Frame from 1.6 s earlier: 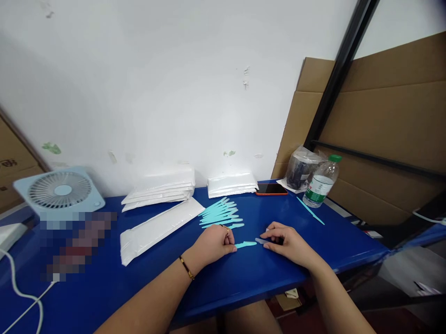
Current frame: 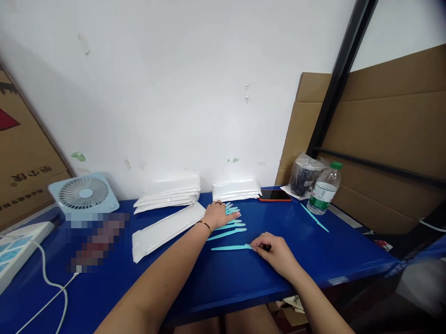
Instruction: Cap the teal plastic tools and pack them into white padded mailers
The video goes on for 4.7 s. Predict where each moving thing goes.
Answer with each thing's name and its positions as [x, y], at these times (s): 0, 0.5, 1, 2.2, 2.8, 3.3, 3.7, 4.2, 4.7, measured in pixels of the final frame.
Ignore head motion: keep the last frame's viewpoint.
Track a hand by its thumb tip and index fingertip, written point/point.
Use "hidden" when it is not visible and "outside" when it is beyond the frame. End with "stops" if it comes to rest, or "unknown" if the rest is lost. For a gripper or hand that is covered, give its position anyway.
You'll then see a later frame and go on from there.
bunch of teal plastic tools: [227, 219] [240, 240] [224, 242] [237, 243] [269, 330] outside [300, 249] [284, 266] [352, 265]
white padded mailer: [168, 230] [168, 230] [168, 230] [168, 230] [168, 230] [168, 230] [173, 226] [191, 223] [208, 243]
left hand: [239, 212]/[226, 206] [241, 279]/[235, 225] [198, 277]/[197, 278] [247, 241]/[244, 246] outside outside [178, 245]/[169, 218] [186, 215]/[204, 214] [205, 233]/[217, 230]
right hand: [256, 246]/[252, 249] [256, 253]/[254, 234] [237, 242]/[230, 228] [227, 223]/[223, 223] [248, 319]/[244, 320] outside [283, 236]/[280, 235] [258, 255]/[254, 260] [321, 242]/[311, 255]

